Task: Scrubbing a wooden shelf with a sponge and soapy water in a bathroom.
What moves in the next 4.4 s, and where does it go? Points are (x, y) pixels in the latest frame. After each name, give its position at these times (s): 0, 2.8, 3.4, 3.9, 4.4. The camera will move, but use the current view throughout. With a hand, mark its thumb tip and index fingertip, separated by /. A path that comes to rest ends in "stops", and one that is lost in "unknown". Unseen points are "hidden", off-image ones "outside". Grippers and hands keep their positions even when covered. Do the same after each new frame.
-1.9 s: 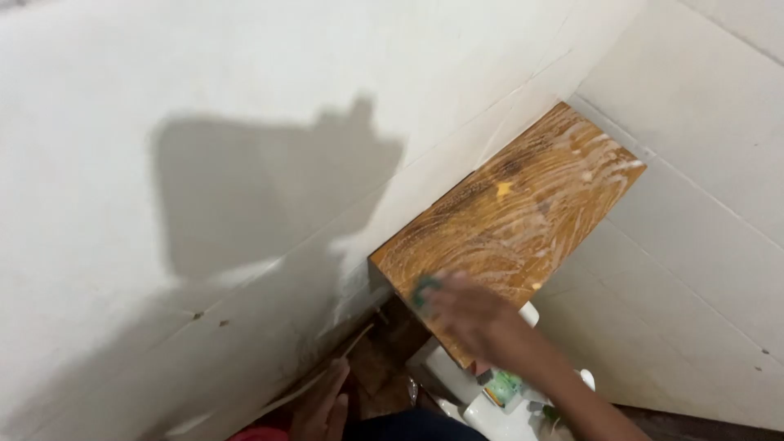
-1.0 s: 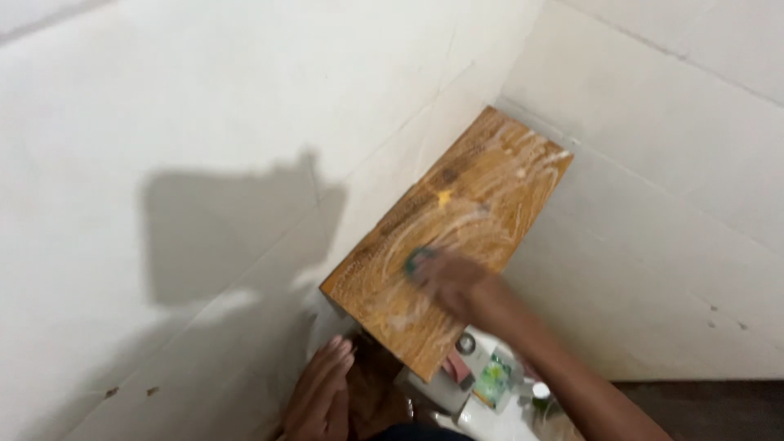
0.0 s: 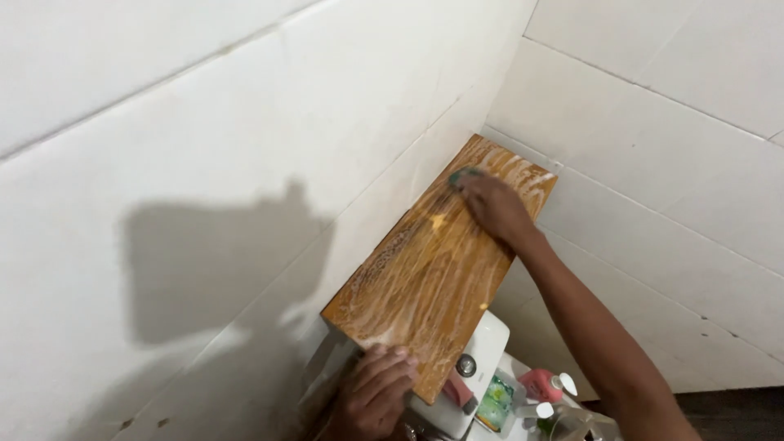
green scouring sponge: (461, 179) (351, 280) (353, 312) (391, 327) (422, 260)
right hand: (456, 209)/(448, 196) (374, 304)/(362, 289) (375, 335)/(356, 319) (414, 348)/(402, 338) (445, 284)/(428, 266)

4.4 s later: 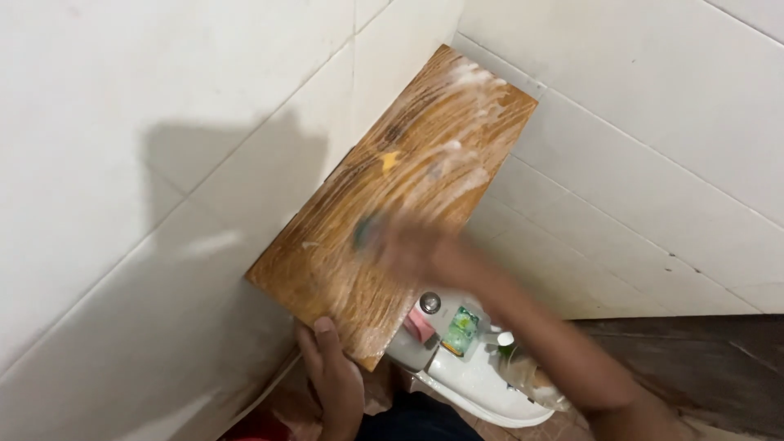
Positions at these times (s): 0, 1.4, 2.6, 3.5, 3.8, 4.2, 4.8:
green scouring sponge: (368, 233) (313, 232) (314, 230) (278, 263) (324, 203) (376, 142) (457, 69)
left hand: (316, 319)/(314, 305) (319, 331)/(262, 299) (322, 338)/(276, 297) (292, 342)/(273, 297) (286, 352)/(296, 326) (307, 332)/(325, 321) (302, 318)/(326, 319)
right hand: (392, 262)/(376, 239) (334, 257)/(316, 221) (321, 253)/(316, 249) (280, 300)/(267, 281) (330, 211)/(335, 233) (366, 155)/(366, 154) (461, 84)/(449, 78)

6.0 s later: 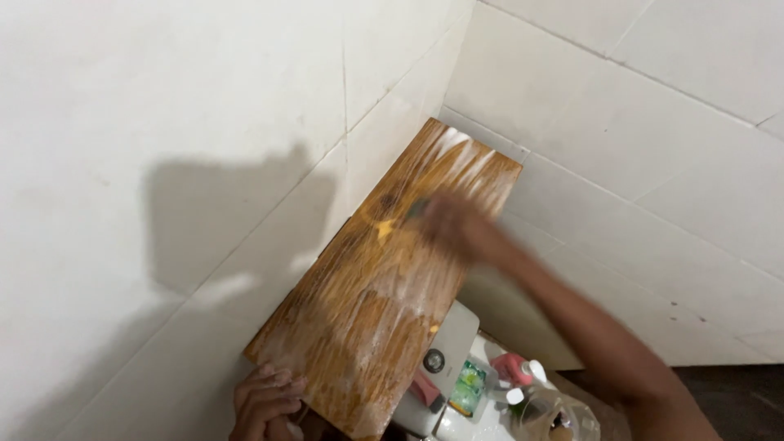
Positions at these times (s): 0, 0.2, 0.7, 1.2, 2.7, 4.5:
green scouring sponge: (419, 209) (459, 157) (446, 182) (396, 268) (359, 219) (394, 180)
left hand: (266, 394)/(289, 402) (267, 395)/(289, 403) (276, 395)/(299, 399) outside outside/(332, 440) (322, 410)/(315, 394)
right hand: (427, 217)/(418, 220) (462, 170)/(455, 166) (444, 204)/(436, 195) (409, 275)/(407, 282) (369, 226)/(357, 223) (416, 200)/(406, 187)

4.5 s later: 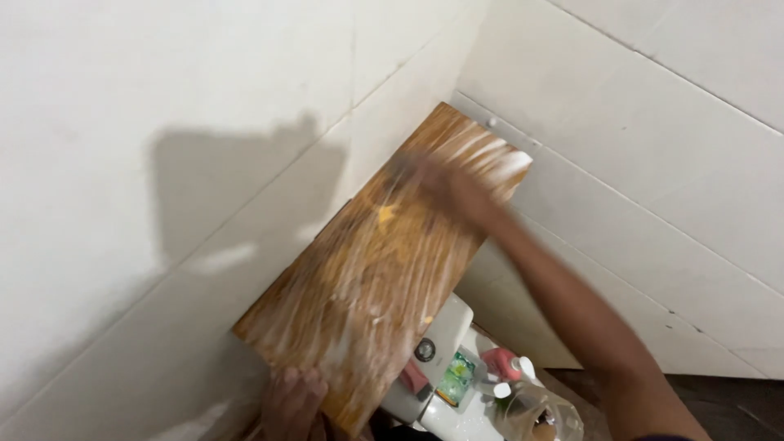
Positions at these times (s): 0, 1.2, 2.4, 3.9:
green scouring sponge: (402, 167) (343, 290) (465, 151) (339, 422)
left hand: (318, 396)/(311, 381) outside (323, 415)/(329, 386) outside/(303, 428)
right hand: (424, 189)/(414, 174) (337, 308)/(339, 310) (467, 182)/(458, 159) outside/(363, 426)

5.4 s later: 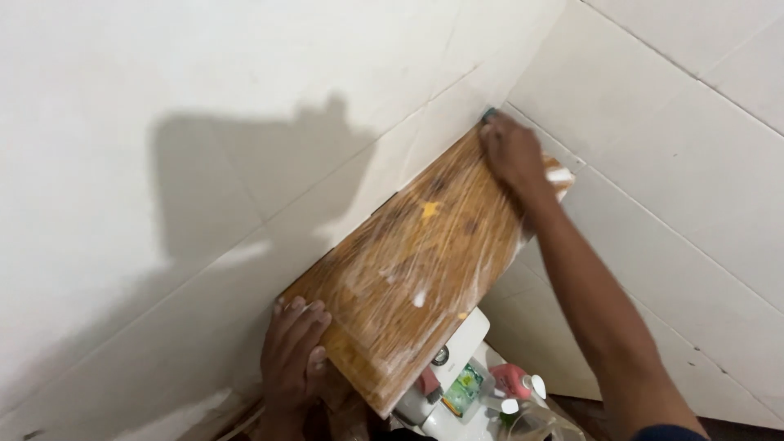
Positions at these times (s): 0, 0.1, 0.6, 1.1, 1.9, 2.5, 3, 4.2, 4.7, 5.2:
green scouring sponge: (490, 118) (446, 153) (436, 158) (335, 223) (245, 334) (375, 253) (435, 183) (485, 118) (531, 132) (445, 156)
left hand: (315, 344)/(324, 317) (310, 344)/(317, 316) (276, 356)/(282, 330) (273, 383)/(274, 342) (279, 384)/(281, 345) (263, 398)/(260, 350) (334, 365)/(279, 324) (344, 371)/(285, 324) unknown
right hand: (477, 134)/(478, 128) (441, 175)/(440, 163) (424, 186)/(429, 185) (327, 257)/(331, 248) (256, 365)/(244, 348) (362, 286)/(365, 282) (431, 215)/(425, 201) (486, 140)/(477, 133) (526, 151)/(522, 139) (454, 164)/(448, 164)

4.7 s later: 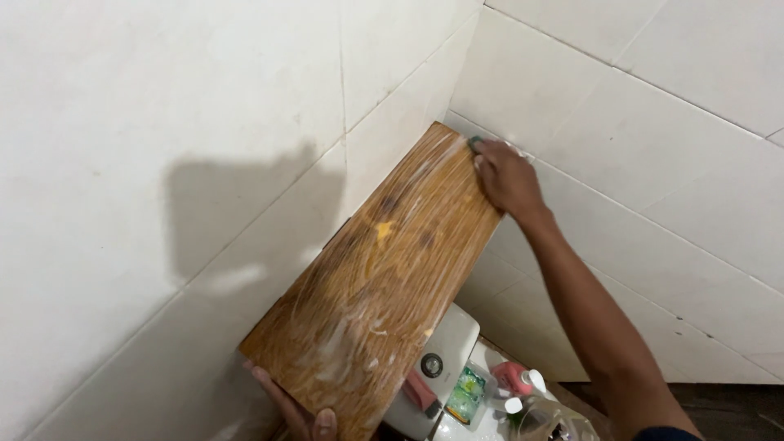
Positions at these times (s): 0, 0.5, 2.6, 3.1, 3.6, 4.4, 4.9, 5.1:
green scouring sponge: (475, 145) (396, 182) (423, 248) (395, 277) (345, 299) (303, 341) (408, 281) (384, 335)
right hand: (474, 164)/(468, 152) (406, 189)/(401, 189) (440, 262)/(439, 250) (415, 305)/(401, 291) (377, 322)/(363, 310) (338, 379)/(316, 357) (412, 310)/(410, 298) (389, 370)/(387, 355)

